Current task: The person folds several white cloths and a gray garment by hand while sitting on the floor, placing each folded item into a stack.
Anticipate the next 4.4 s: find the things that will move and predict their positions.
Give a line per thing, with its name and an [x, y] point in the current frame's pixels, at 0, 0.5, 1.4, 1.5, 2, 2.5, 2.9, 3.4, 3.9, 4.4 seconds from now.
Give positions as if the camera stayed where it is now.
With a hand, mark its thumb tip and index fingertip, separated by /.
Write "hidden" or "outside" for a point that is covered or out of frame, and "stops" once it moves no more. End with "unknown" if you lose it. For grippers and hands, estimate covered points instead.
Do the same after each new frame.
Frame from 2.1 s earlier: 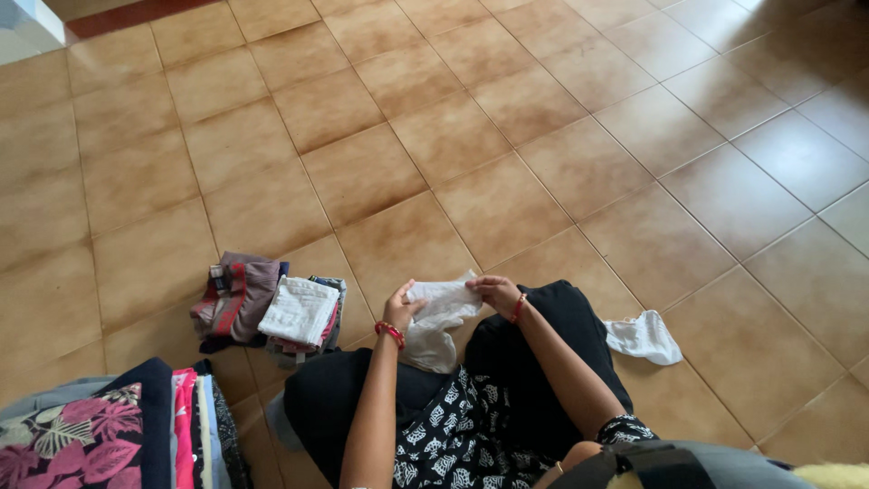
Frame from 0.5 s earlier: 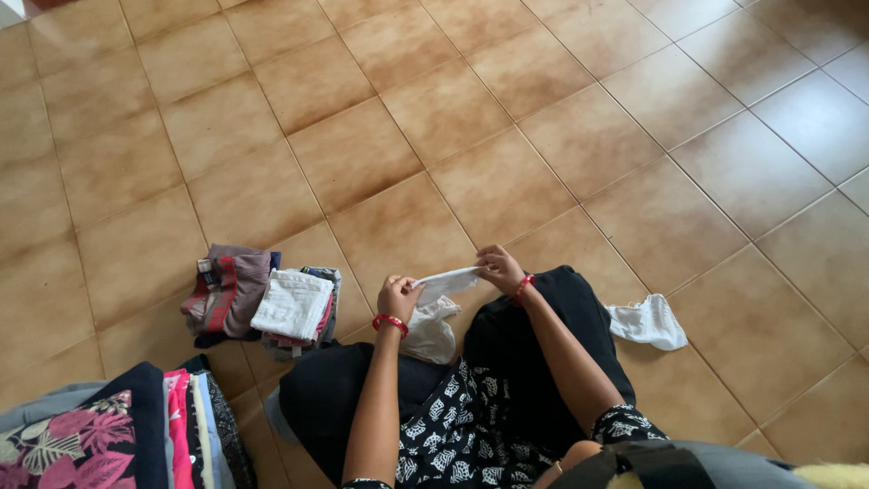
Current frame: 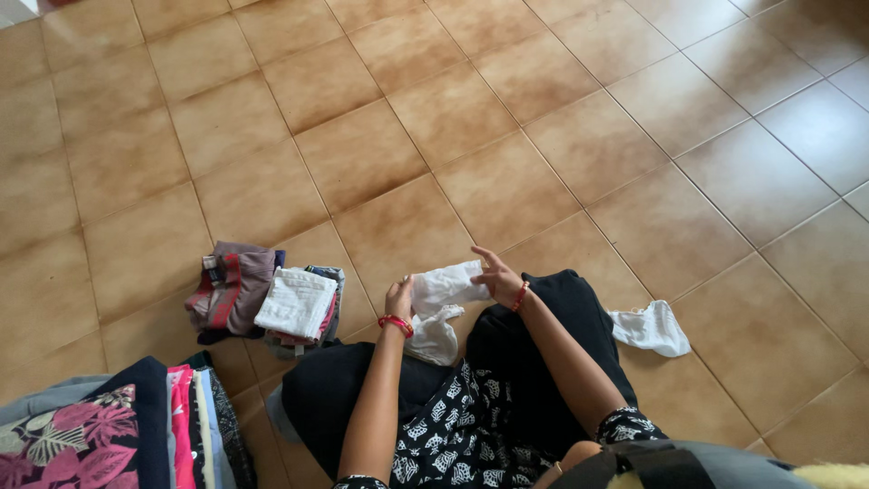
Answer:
small white cloth: [448, 287] [454, 279] [445, 304] [448, 308] [448, 305] [443, 285] [441, 273] [398, 259] [351, 247] [374, 266]
left hand: [413, 270]/[415, 272] [413, 270]/[409, 268] [445, 297]/[457, 281] [448, 300]/[459, 283] [432, 279]/[461, 279] [429, 281]/[448, 273] [429, 277]/[418, 258] [382, 273]/[364, 256] [333, 272]/[322, 265] [356, 259]/[351, 252]
right hand: [476, 273]/[471, 252] [476, 273]/[467, 256] [468, 310]/[443, 307] [471, 298]/[447, 294] [462, 290]/[447, 281] [464, 281]/[459, 262] [469, 267]/[471, 250] [426, 259]/[416, 249] [379, 255]/[372, 243] [429, 257]/[436, 245]

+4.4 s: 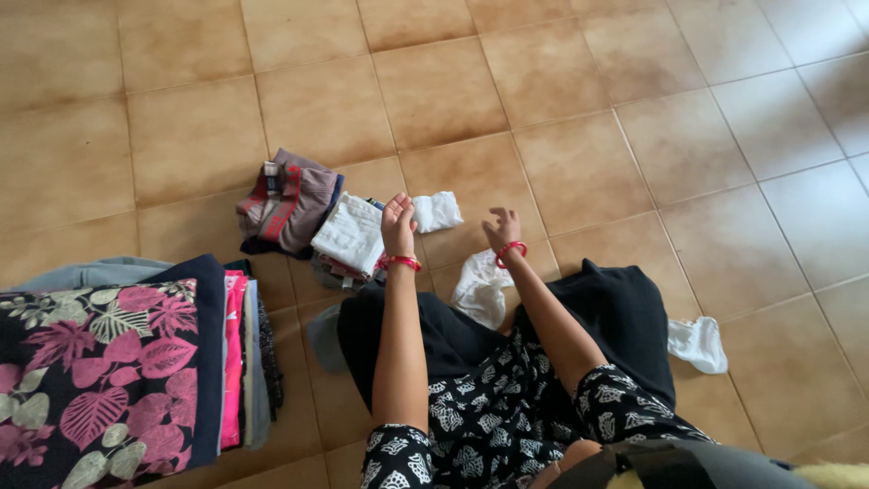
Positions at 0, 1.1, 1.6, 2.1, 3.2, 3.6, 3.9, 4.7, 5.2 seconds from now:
small white cloth: [479, 288] [522, 276] [515, 250] [503, 247] [515, 246] [509, 245] [503, 249] [501, 251] [500, 235]
left hand: [409, 204]/[403, 195] [504, 256]/[516, 252] [486, 227]/[485, 223] [470, 265]/[472, 261] [508, 258]/[511, 245] [521, 292]/[518, 254] [490, 248]/[494, 236] [492, 266]/[493, 245] [491, 239]/[486, 235]
right hand: [479, 220]/[488, 209] [529, 249]/[534, 240] [539, 239]/[543, 234] [537, 267]/[534, 256] [536, 251]/[546, 249] [527, 237]/[530, 236] [505, 243]/[509, 234] [499, 255]/[495, 238] [524, 234]/[521, 225]

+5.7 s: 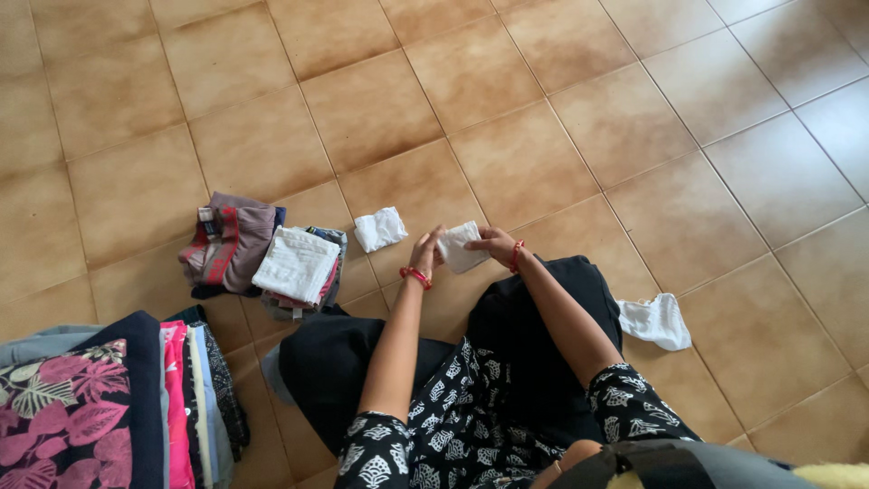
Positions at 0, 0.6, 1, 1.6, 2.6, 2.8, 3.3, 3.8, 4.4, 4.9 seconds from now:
small white cloth: [460, 246] [362, 219] [385, 228] [375, 226] stops
small white cloth: [656, 321] [656, 321] [656, 321] [656, 321] [462, 221] [440, 275] [439, 225] [457, 258] [453, 249] [459, 248]
left hand: [441, 230]/[449, 232] [366, 214]/[358, 209] [381, 239]/[389, 232] [416, 250]/[405, 216] [452, 252]/[437, 220] [447, 253]/[439, 236] [418, 239]/[419, 235] [432, 277]/[431, 272] [423, 256]/[417, 243] [470, 290]/[467, 256]
right hand: [464, 244]/[458, 240] [475, 230]/[471, 227] [477, 229]/[474, 226] [561, 220]/[561, 214] [456, 226]/[460, 226] [454, 228]/[454, 225] [498, 217]/[494, 216] [489, 263]/[489, 261] [478, 233]/[489, 229] [478, 237]/[485, 232]

